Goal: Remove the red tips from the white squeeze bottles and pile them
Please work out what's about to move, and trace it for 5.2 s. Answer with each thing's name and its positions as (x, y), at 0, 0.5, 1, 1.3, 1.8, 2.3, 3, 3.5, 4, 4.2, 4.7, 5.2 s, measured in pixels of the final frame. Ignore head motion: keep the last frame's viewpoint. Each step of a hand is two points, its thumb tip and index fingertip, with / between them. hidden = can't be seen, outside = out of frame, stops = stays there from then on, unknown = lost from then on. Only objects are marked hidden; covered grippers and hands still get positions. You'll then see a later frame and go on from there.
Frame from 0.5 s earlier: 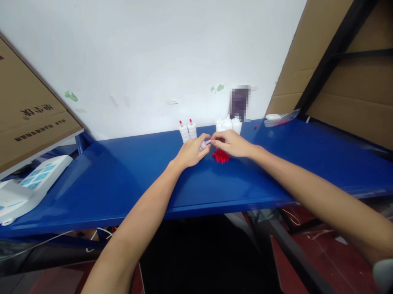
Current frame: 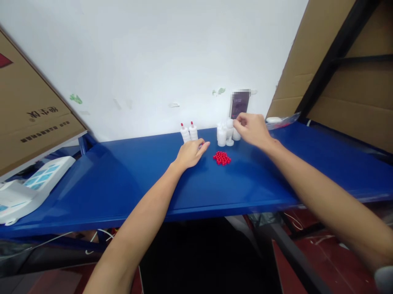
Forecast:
white squeeze bottle: hidden (193, 142) (201, 148) (200, 146) (204, 148) (200, 147) (197, 146) (197, 146) (197, 145) (198, 145) (197, 145) (208, 145)
red bottle tip: hidden (196, 138) (207, 144) (206, 142) (209, 145) (210, 146) (211, 149) (212, 154) hidden hidden hidden hidden
left hand: (208, 143)/(205, 149) (195, 140)/(197, 143) (209, 146)/(206, 149) (206, 146)/(206, 147) (210, 149)/(209, 151) (204, 146)/(208, 144) (200, 146)/(202, 143) (202, 146)/(203, 143) (203, 146)/(203, 144) (203, 146)/(203, 144) (203, 144)/(201, 149) (212, 149)/(213, 144)
right hand: (235, 122)/(236, 129) (230, 130)/(236, 138) (230, 133)/(234, 137) (223, 132)/(226, 137) (209, 145)/(213, 149) (213, 139)/(216, 144) (213, 150)/(208, 152) (213, 153)/(211, 156) (212, 148)/(209, 155) (212, 147)/(212, 157) (212, 146)/(214, 155) (214, 138)/(216, 144)

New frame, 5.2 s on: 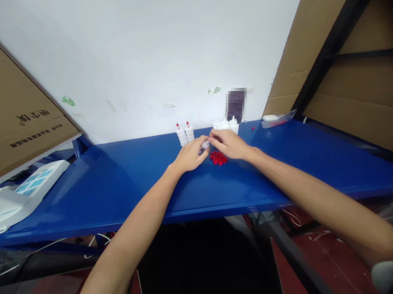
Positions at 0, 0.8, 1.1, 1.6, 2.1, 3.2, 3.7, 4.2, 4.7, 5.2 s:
white squeeze bottle: (205, 145) (226, 129) (226, 130) hidden hidden hidden hidden hidden hidden hidden
left hand: (209, 149)/(210, 144) (205, 145)/(207, 144) (203, 144)/(203, 151) (203, 146)/(208, 137) (208, 147)/(209, 147) (203, 147)/(203, 150) (203, 146)/(205, 149) (197, 145)/(205, 140) (199, 148)/(203, 147) (198, 149)/(203, 147)
right hand: (211, 138)/(213, 143) (225, 123)/(228, 129) (227, 130)/(230, 134) (212, 135)/(218, 143) (206, 143)/(212, 148) (204, 145)/(209, 150) (205, 145)/(209, 151) (207, 143)/(213, 148) (208, 148)/(207, 148) (208, 148)/(209, 151)

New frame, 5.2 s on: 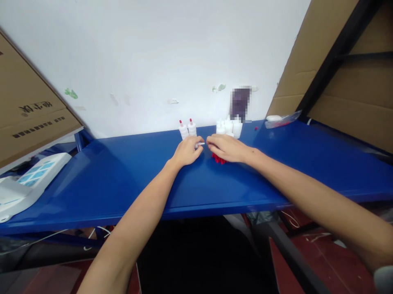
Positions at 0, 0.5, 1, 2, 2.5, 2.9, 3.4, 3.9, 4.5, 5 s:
white squeeze bottle: (198, 145) (197, 145) (198, 145) (205, 141) (229, 128) (229, 128) hidden hidden hidden hidden
red bottle tip: hidden hidden hidden hidden hidden hidden (207, 139) (209, 140) (210, 141) (208, 151)
left hand: (200, 147)/(205, 145) (200, 147)/(204, 145) (200, 147)/(204, 145) (210, 148)/(210, 129) (200, 140)/(199, 146) (199, 143)/(201, 146) (210, 146)/(208, 143) (210, 146)/(208, 148) (204, 141)/(208, 137) (204, 140)/(207, 137)
right hand: (210, 146)/(211, 149) (206, 156)/(208, 158) (208, 158)/(212, 158) (212, 136)/(214, 141) (234, 124)/(236, 129) (232, 127)/(235, 130) (208, 142)/(211, 145) (207, 144)/(213, 147) (210, 146)/(212, 147) (209, 155)/(211, 155)

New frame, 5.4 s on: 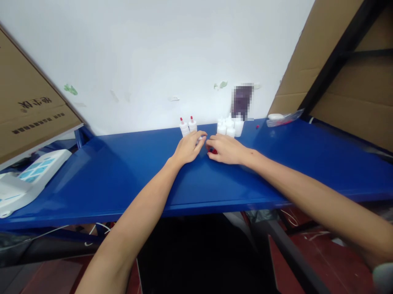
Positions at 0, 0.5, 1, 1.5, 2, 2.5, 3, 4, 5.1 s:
white squeeze bottle: (199, 140) (199, 140) (199, 140) (199, 141) (200, 141) (204, 144) (219, 126) (231, 124) hidden
white squeeze bottle: (184, 128) (184, 128) (184, 128) (184, 128) (184, 128) (184, 128) (181, 129) (177, 131) (204, 140)
red bottle tip: (181, 119) (181, 119) (181, 119) (181, 119) (181, 119) (181, 119) (181, 119) (176, 120) (212, 134)
left hand: (205, 138)/(208, 136) (205, 139)/(208, 137) (205, 139)/(208, 137) (205, 139)/(208, 137) (205, 140)/(208, 138) (210, 145)/(210, 143) (200, 132)/(197, 119) (181, 131)/(178, 126) (213, 141)/(211, 138)
right hand: (209, 153)/(211, 152) (211, 156)/(211, 154) (212, 156)/(213, 155) (214, 155)/(215, 154) (212, 153)/(213, 151) (211, 145)/(215, 145) (224, 123)/(221, 125) (231, 120)/(237, 125) (212, 133)/(214, 136)

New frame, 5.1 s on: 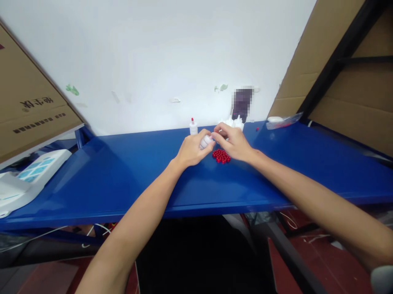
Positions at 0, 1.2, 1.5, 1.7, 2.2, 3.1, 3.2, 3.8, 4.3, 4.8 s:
white squeeze bottle: (205, 142) (196, 140) (196, 140) (196, 141) (197, 141) (199, 142) (199, 142) (221, 133) (225, 138) (237, 133)
left hand: (213, 143)/(211, 140) (201, 140)/(203, 137) (202, 140)/(203, 137) (202, 141)/(203, 137) (203, 141)/(203, 138) (204, 142)/(205, 139) (205, 143)/(206, 139) (210, 142)/(208, 141) (206, 141)/(202, 149) (204, 139)/(202, 147)
right hand: (212, 135)/(215, 138) (212, 159)/(213, 159) (213, 161)/(214, 162) (215, 161)/(213, 161) (215, 164)/(215, 164) (215, 158)/(215, 158) (213, 150)/(213, 152) (221, 125)/(231, 135) (226, 140)/(230, 143) (242, 139)/(242, 139)

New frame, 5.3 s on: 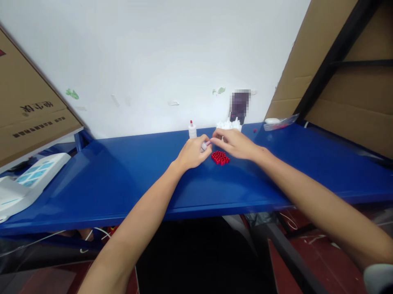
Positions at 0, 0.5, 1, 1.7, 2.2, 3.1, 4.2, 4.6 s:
white squeeze bottle: (204, 146) (204, 145) (201, 146) (201, 146) (210, 146) (237, 132) hidden hidden
white squeeze bottle: hidden hidden hidden hidden hidden (197, 141) (205, 146) (206, 149)
red bottle tip: (210, 141) hidden hidden (227, 153) hidden hidden hidden hidden
red bottle tip: hidden hidden hidden hidden hidden (201, 137) (212, 141) (213, 143)
left hand: (210, 146)/(209, 147) (207, 146)/(212, 142) (204, 146)/(208, 146) (207, 144)/(209, 146) (216, 147)/(217, 131) (200, 137)/(200, 145) (213, 148)/(210, 146) (210, 150)/(209, 150)
right hand: (213, 140)/(216, 143) (225, 127)/(234, 136) (231, 156)/(234, 157) (231, 154)/(231, 158) (216, 142)/(217, 148) (237, 129)/(242, 135) (217, 138)/(218, 141) (210, 147)/(217, 149)

